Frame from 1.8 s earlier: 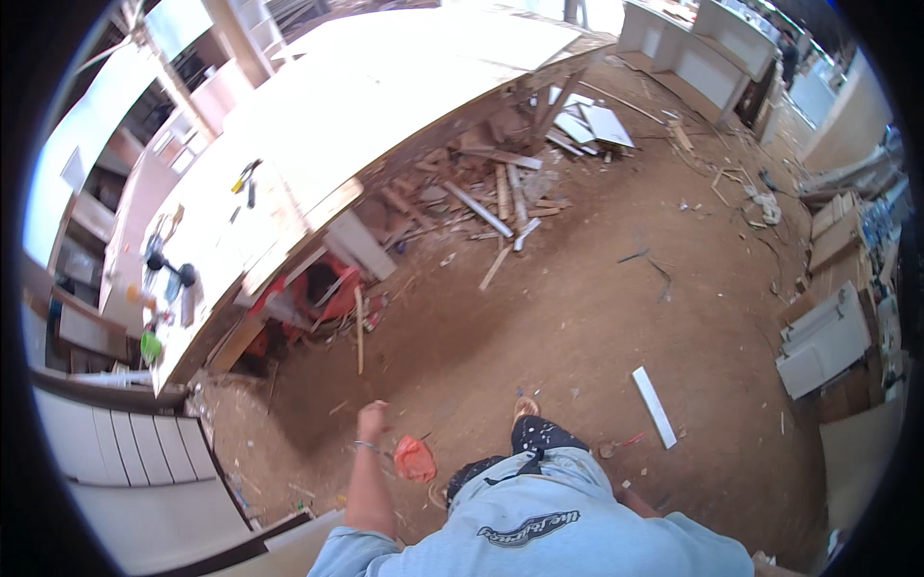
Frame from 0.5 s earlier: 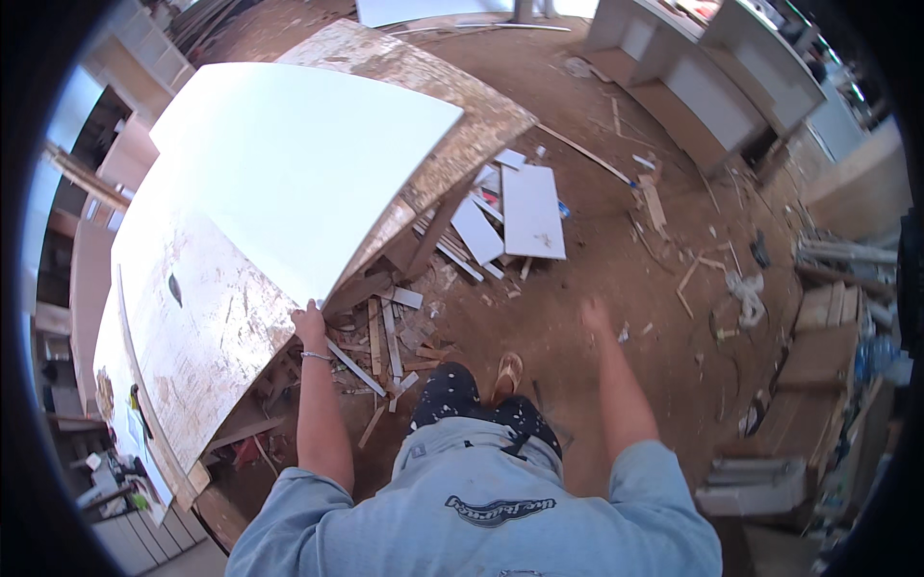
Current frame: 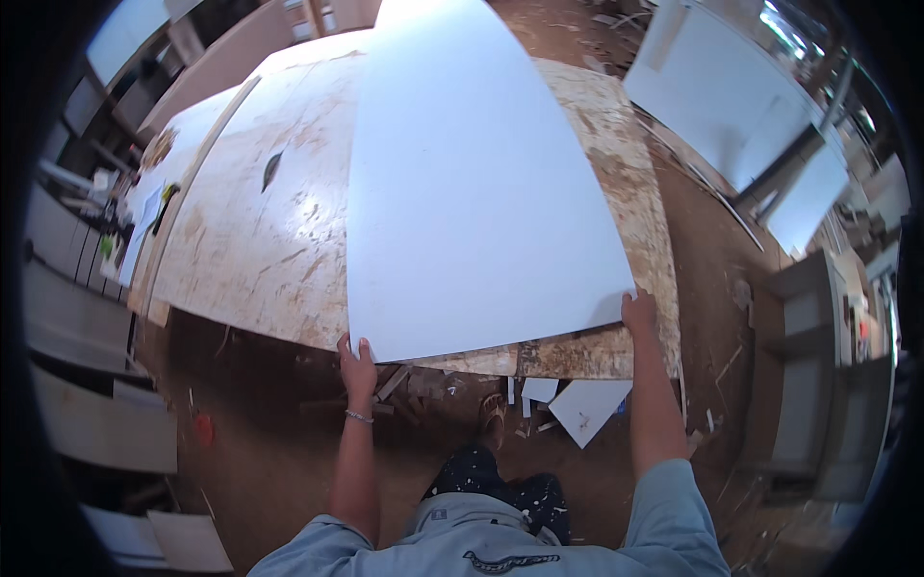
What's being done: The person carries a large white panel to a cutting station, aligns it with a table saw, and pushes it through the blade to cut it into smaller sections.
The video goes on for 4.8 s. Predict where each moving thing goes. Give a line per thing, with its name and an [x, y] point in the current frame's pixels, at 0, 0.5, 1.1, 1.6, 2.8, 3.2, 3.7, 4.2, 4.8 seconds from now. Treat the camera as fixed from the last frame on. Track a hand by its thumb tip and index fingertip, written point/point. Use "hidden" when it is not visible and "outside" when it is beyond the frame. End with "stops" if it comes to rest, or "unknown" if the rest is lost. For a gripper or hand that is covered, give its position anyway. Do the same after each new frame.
large white panel: [462, 166] [449, 152] [480, 238] [456, 407] [380, 575] outside outside outside outside
left hand: [363, 338]/[351, 334] [334, 335]/[345, 342] [386, 535]/[393, 533] outside outside outside unknown
right hand: [627, 292]/[645, 291] [633, 254]/[636, 276] [622, 483]/[618, 485] outside outside outside outside outside outside

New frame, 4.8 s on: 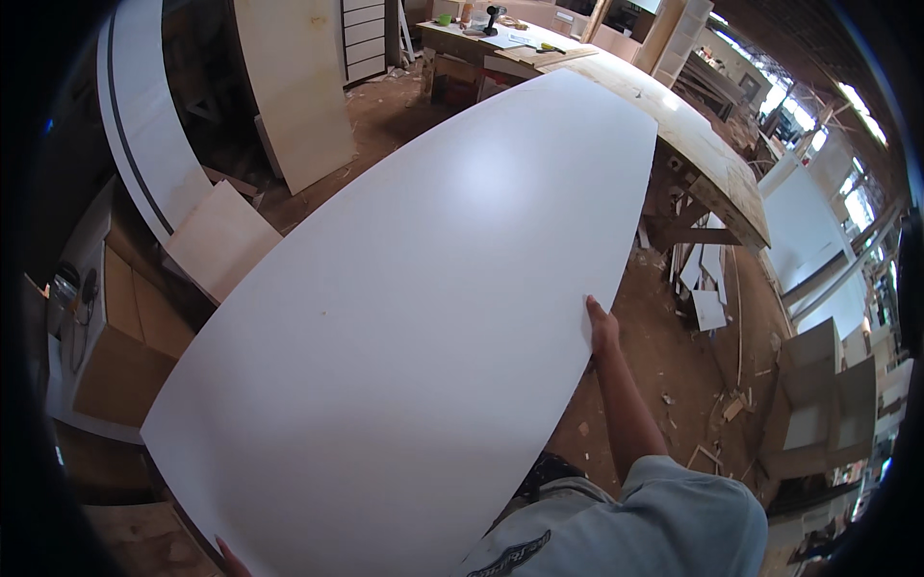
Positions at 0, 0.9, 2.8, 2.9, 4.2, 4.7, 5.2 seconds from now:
large white panel: [440, 281] [419, 214] [445, 198] [446, 198] [475, 177] [491, 168] [510, 162]
left hand: [211, 520]/[212, 527] [190, 430]/[199, 441] [222, 370]/[226, 384] [223, 369]/[227, 383] [255, 329]/[255, 345] [272, 315]/[273, 332] [284, 302]/[303, 314]
right hand: [590, 296]/[585, 296] [522, 288]/[521, 288] [520, 241]/[520, 248] [521, 240]/[520, 247] [542, 215]/[540, 222] [560, 195]/[557, 203] [581, 199]/[577, 208]

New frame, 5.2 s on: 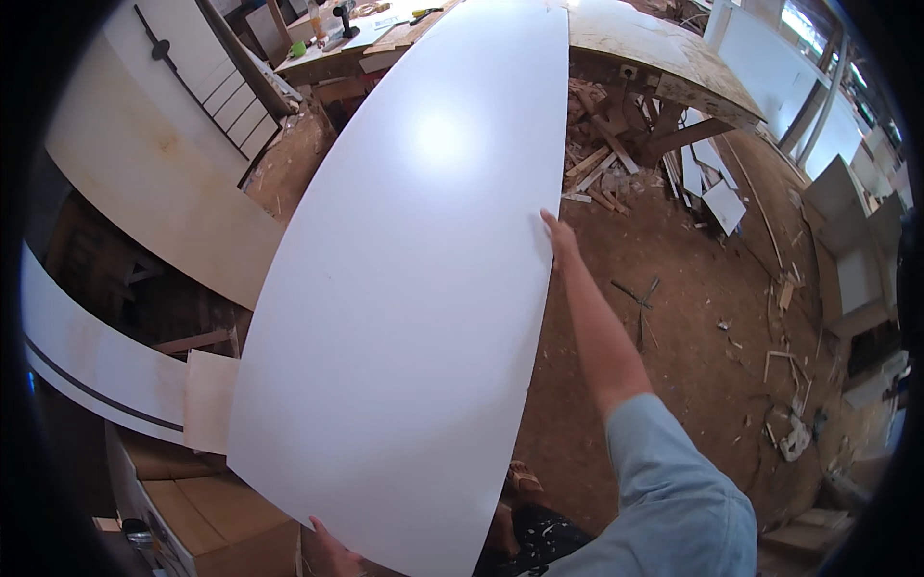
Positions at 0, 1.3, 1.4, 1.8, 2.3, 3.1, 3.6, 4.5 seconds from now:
large white panel: [426, 224] [424, 176] [427, 168] [439, 144] [444, 111] [434, 97] [437, 85] [462, 44]
left hand: [310, 514]/[332, 502] [316, 478]/[338, 456] [317, 466]/[340, 444] [327, 421]/[350, 406] [350, 344]/[372, 340] [365, 329]/[393, 317] [344, 316]/[369, 300] [381, 194]/[400, 188]
right hand: [539, 210]/[538, 218] [500, 345]/[504, 341] [502, 330]/[505, 327] [511, 272]/[514, 273] [518, 211]/[518, 213] [508, 353]/[511, 356] [514, 343]/[523, 350] [525, 194]/[531, 212]

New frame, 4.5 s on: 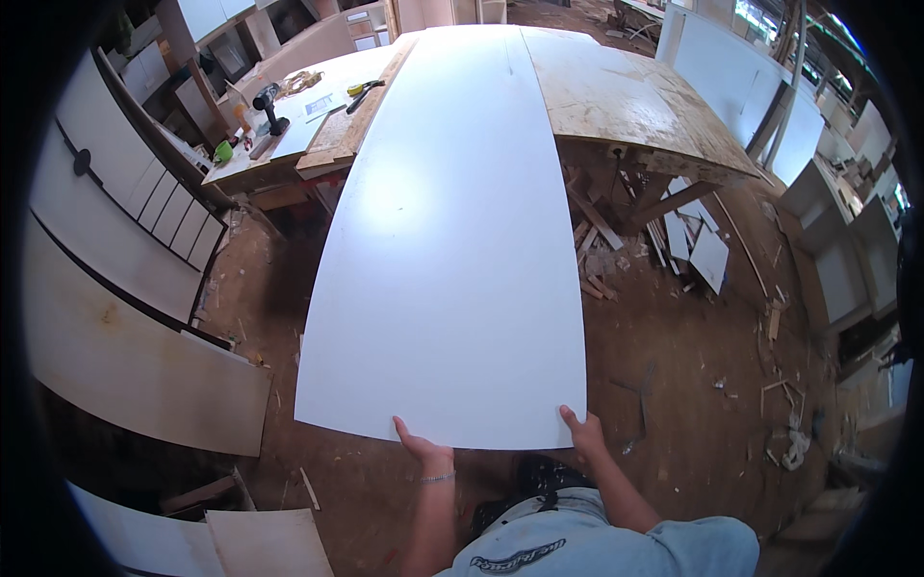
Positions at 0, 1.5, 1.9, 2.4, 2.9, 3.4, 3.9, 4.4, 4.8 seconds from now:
large white panel: [459, 173] [455, 81] [461, 69] [466, 53] [468, 53] [468, 62] [474, 61] [485, 55] [491, 48]
left hand: [393, 417]/[410, 394] [420, 203]/[433, 198] [428, 174]/[439, 171] [432, 140]/[441, 145] [434, 127]/[448, 152] [436, 128]/[426, 153] [447, 126]/[443, 124] [448, 111]/[445, 113] [450, 97]/[447, 98]
right hand: [562, 407]/[565, 413] [551, 196]/[556, 212] [572, 164]/[572, 179] [555, 128]/[557, 132] [550, 122]/[555, 124] [549, 141]/[550, 131] [552, 142]/[550, 132] [547, 129]/[547, 122] [541, 111]/[541, 104]

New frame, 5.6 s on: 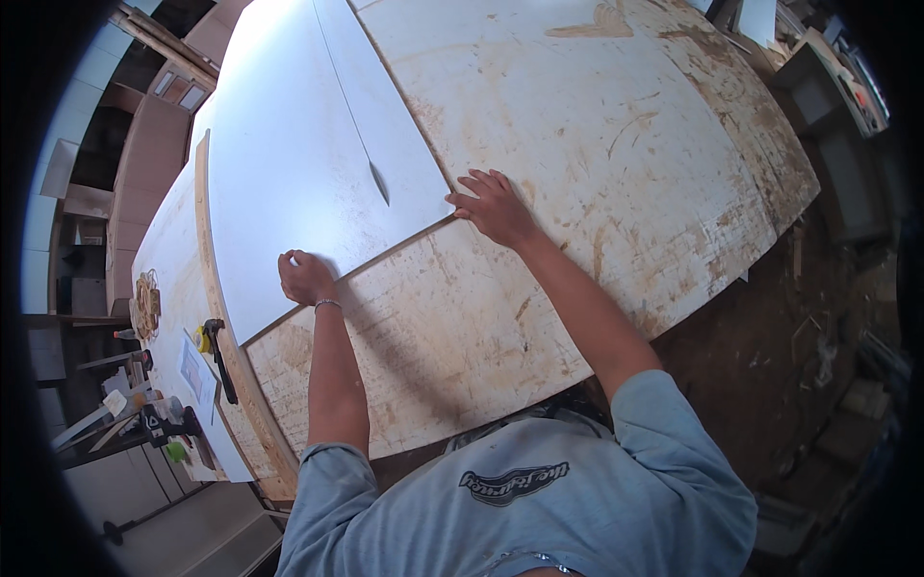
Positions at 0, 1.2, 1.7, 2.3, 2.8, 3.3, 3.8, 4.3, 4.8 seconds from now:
large white panel: [296, 144] [283, 115] [285, 117] [261, 95] [226, 128] [207, 253] [240, 295] [259, 278] [270, 253]
narrow white panel strip: hidden [341, 70] [296, 52] [290, 8] outside [561, 45] [561, 93] [552, 117] [568, 155]
left hand: [295, 255]/[293, 253] [289, 191]/[288, 191] [294, 172]/[290, 172] [252, 174]/[242, 157] [184, 255]/[179, 231] [237, 465]/[223, 440] [316, 495]/[304, 476] [342, 482]/[314, 470] [338, 488]/[347, 464]
right hand: [457, 215]/[451, 196] [439, 138]/[429, 129] [376, 39]/[394, 39] outside outside [802, 204]/[786, 188] [767, 271]/[754, 266] [733, 298]/[722, 300] [708, 288]/[712, 288]

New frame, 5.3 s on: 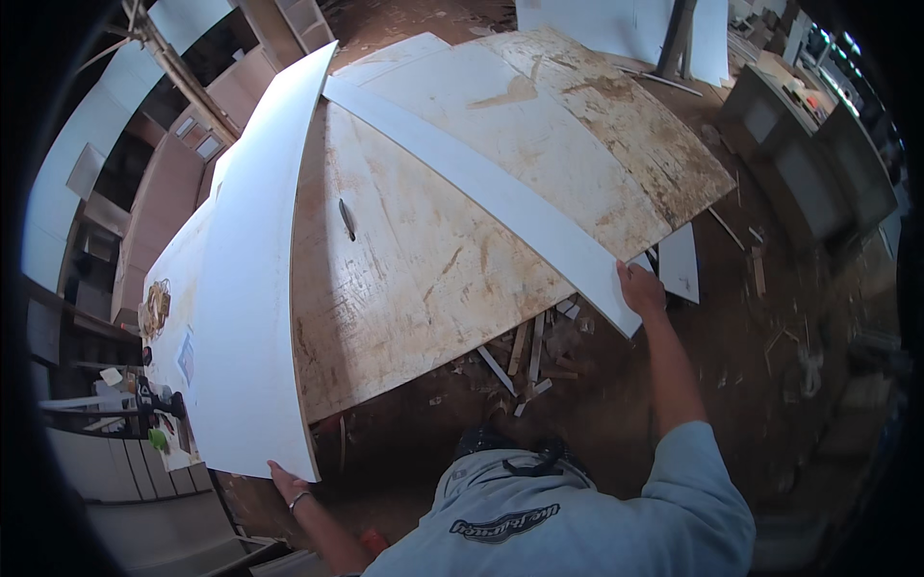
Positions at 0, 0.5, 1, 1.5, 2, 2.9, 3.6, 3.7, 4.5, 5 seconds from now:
large white panel: [257, 245] [250, 247] [263, 267] stops
narrow white panel strip: [484, 180] [566, 214] [585, 234] [559, 266] [586, 293] [661, 259] [688, 276] [687, 272] [555, 142] [555, 142]
left hand: [265, 457]/[280, 448] [260, 459]/[271, 448] [280, 446]/[293, 438] [327, 460]/[339, 453] [564, 307]/[567, 313] [645, 271]/[635, 278] [689, 316]/[687, 321] [691, 324]/[690, 328] [483, 557]/[474, 551] [296, 529]/[277, 529]
right hand: [621, 264]/[629, 277] [751, 340]/[749, 343] [814, 423]/[811, 429] [755, 435]/[752, 442] [715, 405]/[712, 423] [759, 342]/[758, 352] [776, 346]/[770, 354] [776, 346]/[769, 353] [617, 398]/[600, 397] [402, 442]/[406, 439]

